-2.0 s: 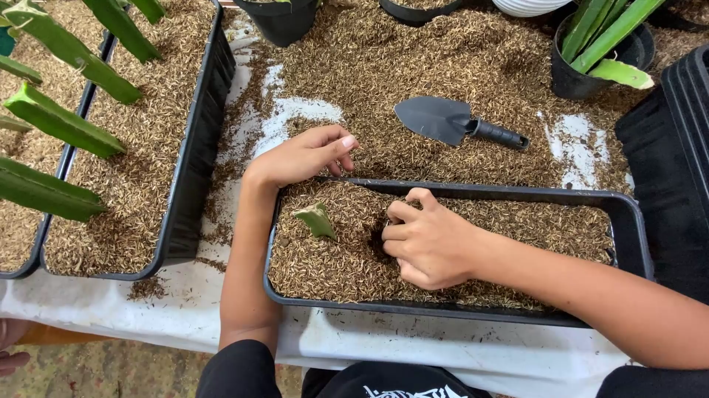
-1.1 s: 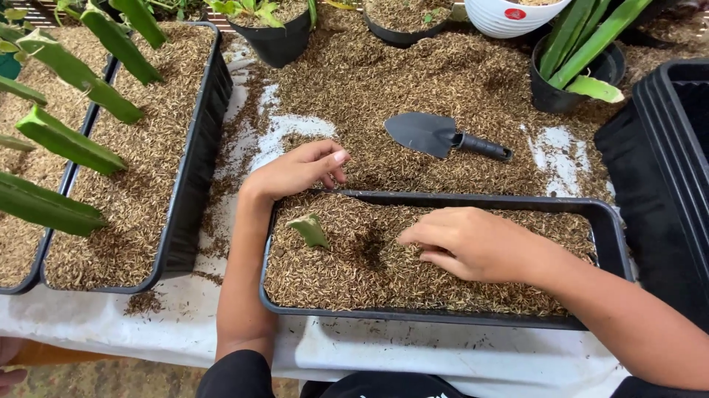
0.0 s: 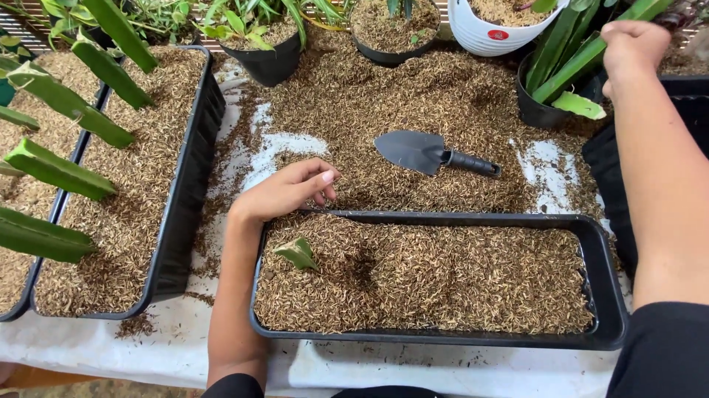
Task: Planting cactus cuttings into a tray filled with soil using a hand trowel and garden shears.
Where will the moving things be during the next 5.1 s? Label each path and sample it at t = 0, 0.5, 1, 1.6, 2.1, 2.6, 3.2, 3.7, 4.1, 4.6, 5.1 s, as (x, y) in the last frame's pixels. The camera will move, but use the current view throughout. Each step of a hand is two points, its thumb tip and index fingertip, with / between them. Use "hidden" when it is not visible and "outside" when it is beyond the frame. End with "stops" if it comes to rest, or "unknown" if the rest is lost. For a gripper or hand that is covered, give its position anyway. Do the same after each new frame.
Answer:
black hand trowel: (435, 156) (435, 156) (435, 156) (435, 156) (435, 156) (435, 156) (435, 156) (433, 157) (501, 140) (597, 230) (524, 199)
long green cactus cutting: (593, 51) (603, 63) (537, 174) (373, 252) (343, 260) (356, 261) (361, 253) stops
left hand: (333, 177)/(338, 186) (264, 158)/(277, 146) (223, 166)/(229, 162) (238, 198)/(248, 181) (273, 277)/(333, 234) (301, 277)/(350, 231) (302, 268)/(345, 232) (307, 267)/(347, 236) (329, 260)/(340, 237) (329, 252)/(340, 233) (341, 249)/(345, 238)
right hand: (607, 31)/(602, 25) outside (595, 34)/(581, 55) (432, 136)/(380, 229) (327, 225)/(335, 255) (338, 224)/(340, 259) (416, 263)/(394, 268) (468, 179)/(467, 164) (530, 173)/(547, 137) (622, 273)/(630, 263) (555, 218)/(543, 210)

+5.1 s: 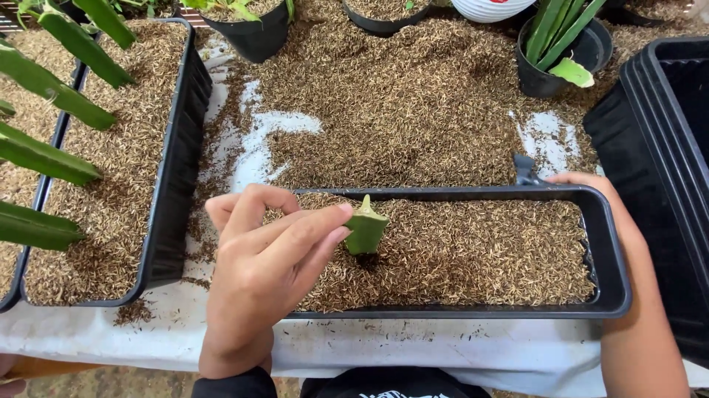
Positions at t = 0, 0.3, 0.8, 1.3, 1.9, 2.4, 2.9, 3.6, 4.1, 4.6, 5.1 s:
black hand trowel: (526, 172) (530, 162) (545, 148) (463, 214) (424, 217) (606, 168) (524, 154) (554, 156) (487, 258) (390, 307) (412, 305)
long green cactus cutting: (364, 229) (363, 232) (358, 235) (361, 240) (358, 240) (357, 229) (362, 225) (357, 233) (350, 236) stops
left hand: (343, 223)/(347, 210) (340, 225)/(344, 214) (335, 224)/(340, 219) (316, 227)/(346, 229) (321, 229)/(346, 229) (301, 213)/(342, 204) (299, 206)/(344, 197) (296, 212)/(342, 202) (299, 219)/(338, 203) stops
right hand: (558, 191)/(545, 183) (541, 172)/(543, 163) (579, 153)/(574, 145) (508, 203)/(494, 194) (494, 193)/(496, 183) (630, 195)/(641, 176) (535, 168)/(531, 156) (598, 164)/(584, 153) (556, 247)/(535, 236) (489, 273)/(473, 273) (526, 273)/(505, 272)

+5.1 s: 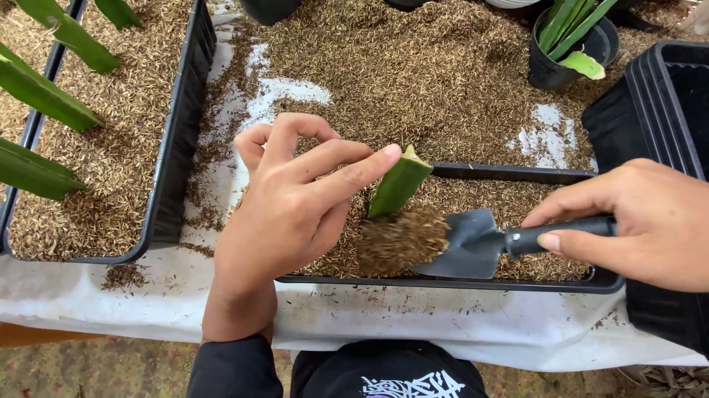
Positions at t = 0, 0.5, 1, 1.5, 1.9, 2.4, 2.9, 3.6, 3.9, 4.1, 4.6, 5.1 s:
black hand trowel: (487, 242) (596, 200) (566, 190) (446, 226) (425, 255) (502, 206) (453, 145) (441, 132) (477, 151) (471, 195) (450, 243) (454, 249)
left hand: (349, 170)/(396, 153) (343, 165)/(391, 147) (341, 164)/(391, 147) (339, 165)/(390, 150) (368, 171)/(395, 154) (373, 170)/(391, 169) (366, 174)/(390, 180) (369, 179)/(390, 182) (367, 178)/(386, 182) (369, 176)/(389, 179) (364, 173)/(389, 178) (373, 171)/(395, 180)
right hand: (546, 241)/(523, 241) (635, 246)/(605, 184) (542, 205)/(529, 188) (437, 228)/(414, 218) (427, 250)/(403, 245) (478, 209)/(465, 191) (439, 154)/(435, 152) (420, 153)/(407, 146) (446, 174)/(436, 166) (451, 209)/(440, 196) (429, 242)/(414, 230) (447, 245)/(419, 244)

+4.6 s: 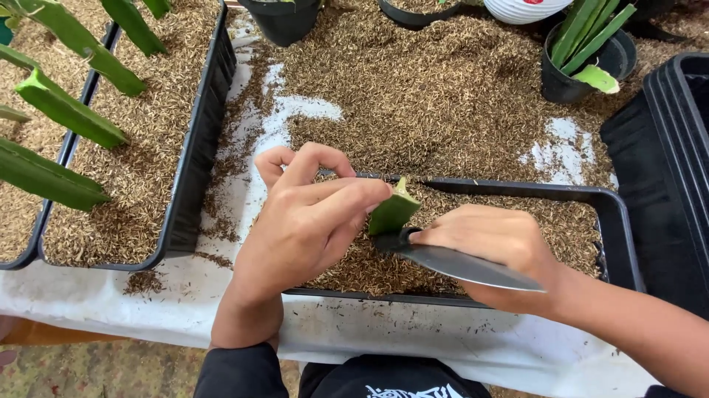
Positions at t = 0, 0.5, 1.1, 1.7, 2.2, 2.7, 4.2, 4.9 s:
black hand trowel: (445, 261) (448, 266) (443, 280) (438, 270) (456, 156) (438, 154) (529, 133) (474, 174)
left hand: (360, 191)/(383, 196) (368, 189)/(389, 198) (365, 189)/(387, 199) (370, 191)/(389, 200) (352, 194)/(387, 199) (356, 192)/(390, 195) (346, 191)/(391, 194) (346, 195)/(389, 195)
right hand: (424, 259)/(411, 246) (440, 263)/(414, 261) (451, 274)/(419, 274) (428, 265)/(411, 251) (434, 175)/(419, 165) (428, 162)/(415, 151) (543, 144)/(545, 147) (502, 182)/(496, 185)

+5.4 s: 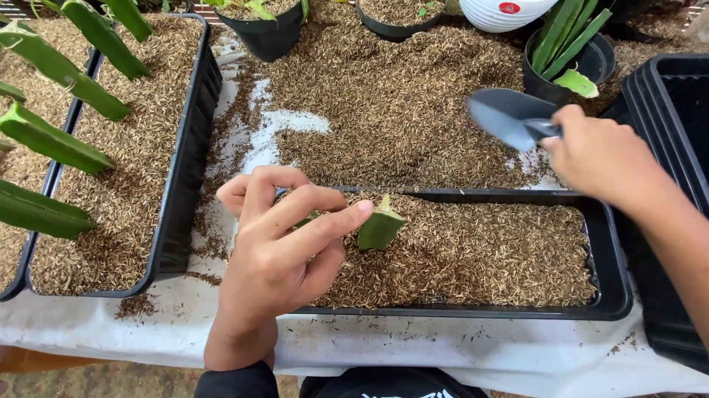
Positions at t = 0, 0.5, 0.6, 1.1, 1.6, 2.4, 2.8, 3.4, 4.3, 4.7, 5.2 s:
black hand trowel: (521, 122) (506, 129) (506, 128) (545, 148) (457, 285) (484, 247) (452, 279) (404, 279) (457, 180) (403, 158) (397, 139)
right hand: (548, 143)/(559, 137) (519, 143)/(522, 143) (519, 140)/(521, 140) (566, 168)/(561, 169) (486, 287)/(479, 288) (481, 252)/(472, 243) (433, 278)/(432, 267) (410, 268)/(389, 263) (436, 190)/(427, 186) (395, 171)/(389, 171) (383, 161)/(381, 158)

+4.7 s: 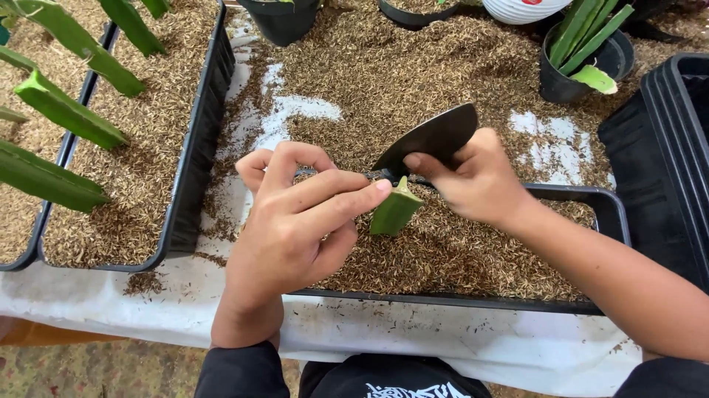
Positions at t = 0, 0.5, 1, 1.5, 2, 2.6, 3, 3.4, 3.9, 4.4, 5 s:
black hand trowel: (421, 144) (415, 125) (501, 80) (582, 164) (558, 177) (557, 144) (508, 163) (443, 198) (437, 201) (442, 181) (399, 193)
left hand: (349, 200)/(385, 193) (343, 202)/(383, 193) (265, 158)/(280, 126) (330, 121)/(351, 100) (333, 132)/(356, 113) (341, 140)/(359, 124) (347, 151)/(360, 135) (346, 152)/(359, 137) (347, 153)/(359, 139) (342, 142)/(359, 138) (343, 135)/(356, 139)
right hand: (412, 156)/(406, 156) (400, 146)/(397, 144) (512, 90)/(504, 94) (598, 177)/(613, 176) (575, 185)/(575, 193) (563, 158)/(556, 155) (534, 180)/(523, 171) (465, 214)/(460, 200) (476, 211)/(443, 191) (482, 200)/(447, 188) (443, 204)/(414, 199)

